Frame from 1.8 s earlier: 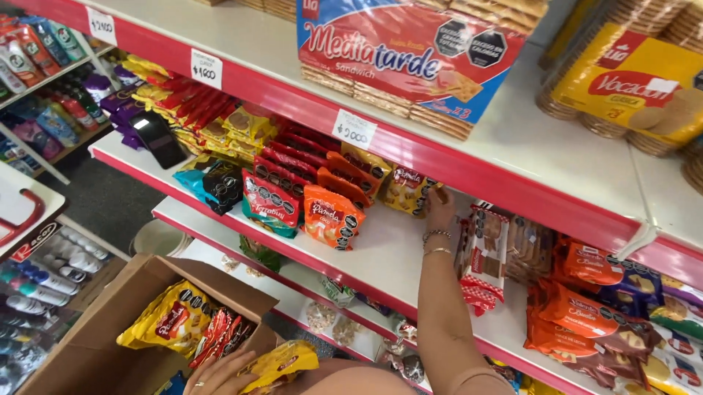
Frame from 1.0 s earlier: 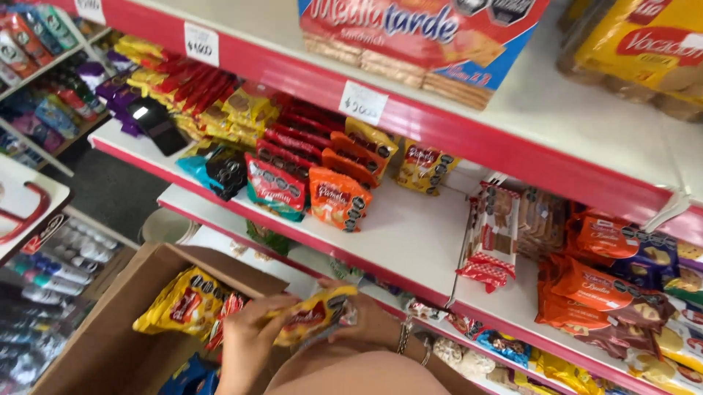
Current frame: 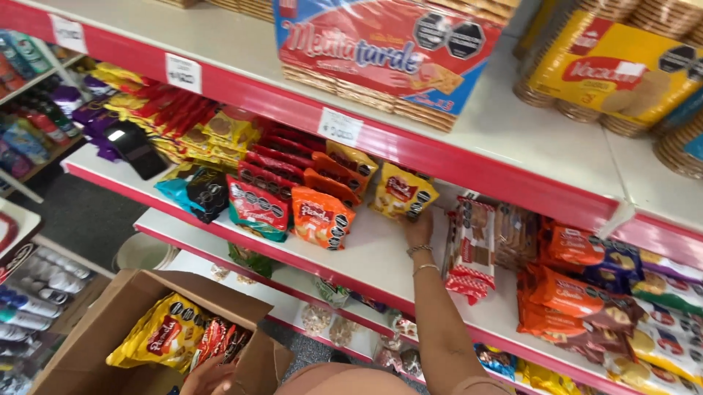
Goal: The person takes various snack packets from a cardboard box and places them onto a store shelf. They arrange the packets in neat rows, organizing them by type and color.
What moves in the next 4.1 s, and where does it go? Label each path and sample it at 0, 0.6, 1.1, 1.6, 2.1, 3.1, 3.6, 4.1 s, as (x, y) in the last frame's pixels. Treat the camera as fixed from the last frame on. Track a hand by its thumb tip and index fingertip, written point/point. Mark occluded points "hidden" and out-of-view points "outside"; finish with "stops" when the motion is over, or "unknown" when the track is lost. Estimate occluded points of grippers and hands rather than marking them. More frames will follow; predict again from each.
yellow Pamela snack packet: hidden hidden hidden hidden outside (358, 287) (383, 199) (394, 199)
yellow Pamela snack packet: (163, 334) (163, 334) (157, 332) (92, 377) outside hidden hidden (225, 370)
left hand: (230, 378)/(224, 355) outside (159, 338)/(139, 343) (88, 374)/(89, 372) outside unknown
right hand: (393, 213)/(408, 203) (358, 281)/(362, 266) (351, 339)/(357, 321) outside/(298, 388) outside (410, 278)/(400, 280) (392, 220)/(425, 212) (389, 243)/(425, 232)

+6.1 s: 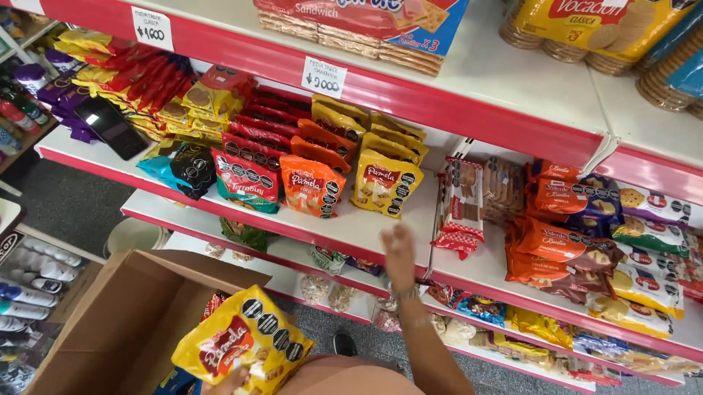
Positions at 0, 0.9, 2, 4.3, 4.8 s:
yellow Pamela snack packet: (241, 343) (383, 213) (377, 196) (362, 191) (362, 191)
left hand: (250, 362)/(235, 355) (232, 330)/(231, 322) outside unknown
right hand: (385, 230)/(396, 226) (382, 234)/(390, 222) (375, 217)/(397, 204) (401, 129)/(386, 135) (396, 129)/(375, 134)

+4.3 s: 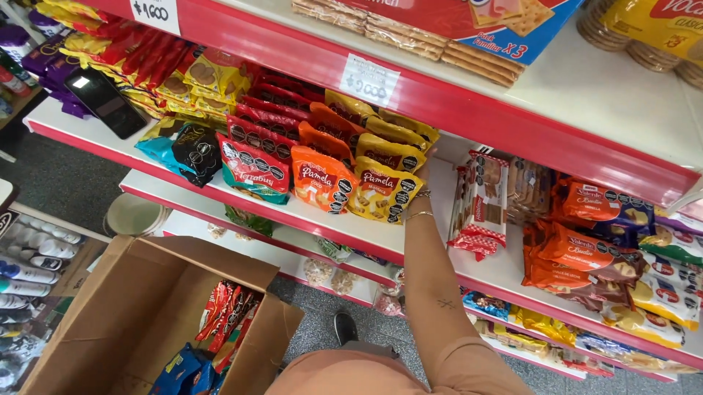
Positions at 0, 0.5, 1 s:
right hand: (437, 131)/(414, 131) (428, 128)/(401, 128) (447, 204)/(441, 183)

